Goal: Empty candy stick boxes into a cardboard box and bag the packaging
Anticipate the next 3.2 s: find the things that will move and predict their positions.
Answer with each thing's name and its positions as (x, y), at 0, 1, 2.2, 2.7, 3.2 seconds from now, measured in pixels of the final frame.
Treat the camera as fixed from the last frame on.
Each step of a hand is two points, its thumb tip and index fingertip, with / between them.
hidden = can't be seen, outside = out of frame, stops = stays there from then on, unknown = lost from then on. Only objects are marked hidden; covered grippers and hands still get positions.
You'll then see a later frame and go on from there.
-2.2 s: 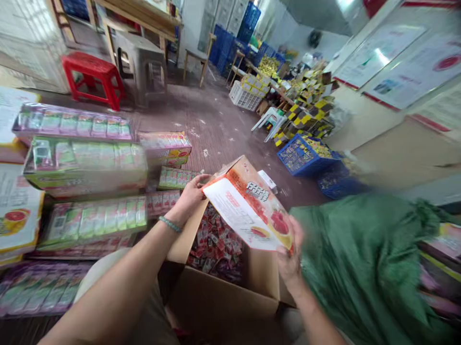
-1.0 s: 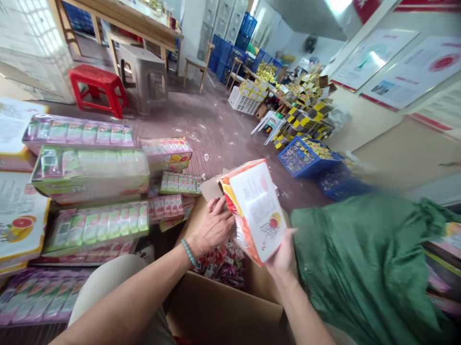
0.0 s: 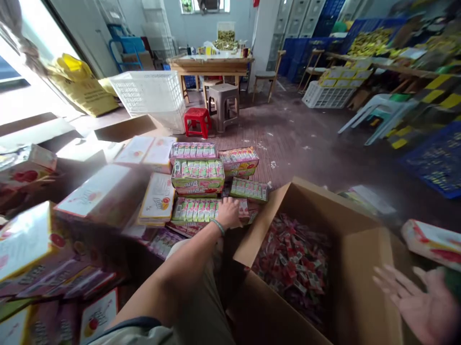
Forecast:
orange and white candy stick box: (434, 243) (394, 207) stops
green candy stick box: (196, 211) outside hidden (343, 251) (378, 242)
left hand: (242, 226)/(238, 204) (332, 271)/(331, 243) unknown
right hand: (423, 263)/(404, 256) (385, 310)/(342, 274) unknown

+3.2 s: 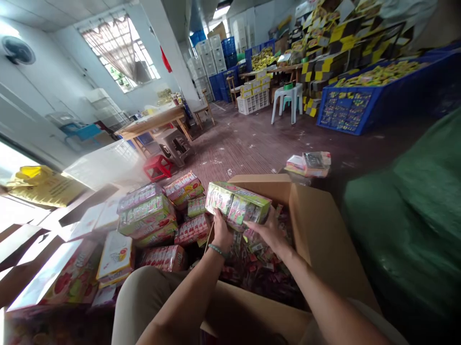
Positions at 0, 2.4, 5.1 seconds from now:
green candy stick box: (238, 205) (257, 213) hidden
green candy stick box: (197, 206) (197, 206) (209, 183)
left hand: (215, 208)/(223, 203) (226, 218)/(236, 220) (208, 179)/(200, 161)
right hand: (247, 223)/(258, 201) (276, 202)/(277, 211) (251, 222)/(252, 217)

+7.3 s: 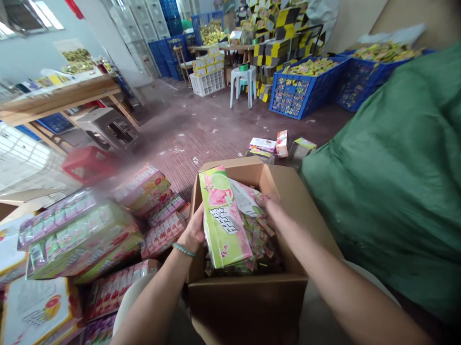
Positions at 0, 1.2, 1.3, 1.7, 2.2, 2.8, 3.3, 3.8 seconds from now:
green candy stick box: (227, 218) (231, 203) (240, 197) (234, 201) (233, 200) (298, 143) (274, 151) hidden
orange-pink grapefruit candy stick box: (164, 236) (164, 236) (164, 236) (164, 236) (164, 236) (164, 236) (176, 222) (163, 185)
left hand: (213, 201)/(227, 204) (188, 192)/(200, 189) (197, 196)/(209, 193) (187, 198)/(209, 190) (200, 196)/(205, 195) (212, 170)/(208, 172) (177, 241)/(171, 218) (160, 179)/(160, 176)
right hand: (248, 197)/(255, 198) (252, 203)/(267, 169) (257, 195)/(270, 162) (262, 191)/(264, 168) (272, 180)/(265, 184) (266, 188)/(264, 187) (247, 204)/(252, 201) (243, 200)/(243, 196)

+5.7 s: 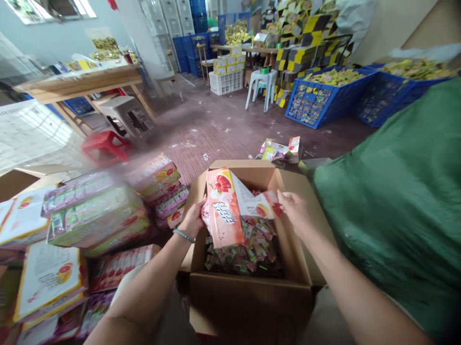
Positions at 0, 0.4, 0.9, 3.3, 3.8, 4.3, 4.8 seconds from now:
orange-pink grapefruit candy stick box: (225, 208) (228, 195) (237, 204) (296, 134) hidden hidden hidden
green candy stick box: hidden hidden hidden (175, 224) (175, 224) (175, 224) (190, 219)
left hand: (210, 197)/(214, 195) (213, 193)/(220, 191) (195, 180)/(215, 183) (206, 204)/(200, 198) unknown
right hand: (275, 191)/(278, 196) (246, 223)/(268, 191) unknown

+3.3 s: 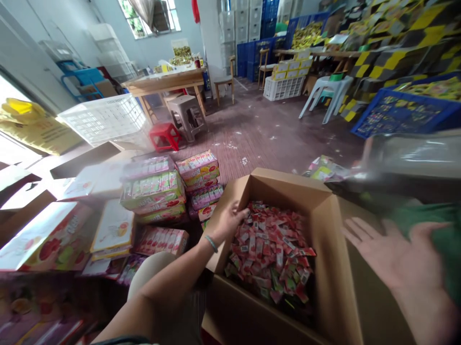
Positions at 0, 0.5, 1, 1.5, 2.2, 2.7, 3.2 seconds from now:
green candy stick box: (205, 224) (205, 224) (205, 224) (222, 220) (151, 239) stops
orange and white candy stick box: (207, 212) (207, 212) (207, 212) (207, 212) (207, 212) (207, 212) (219, 204)
right hand: (433, 213)/(380, 213) (297, 232)/(295, 226) (221, 225)/(226, 230) stops

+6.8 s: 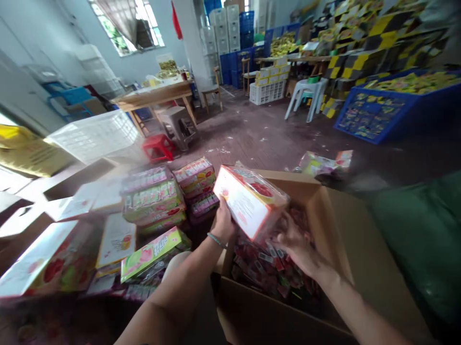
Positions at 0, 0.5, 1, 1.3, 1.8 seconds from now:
green candy stick box: (153, 254) (153, 254) (153, 254) (160, 250) (271, 226)
orange and white candy stick box: (250, 202) (241, 214) (381, 147) (372, 180) (372, 180)
left hand: (223, 195)/(233, 196) (219, 211)/(230, 214) (160, 261)/(157, 233) (158, 245)/(153, 231) (254, 218)/(242, 189)
right hand: (279, 230)/(275, 209) (256, 227)/(262, 208) (320, 189)/(307, 193) (301, 195)/(296, 204) (281, 214)/(273, 209)

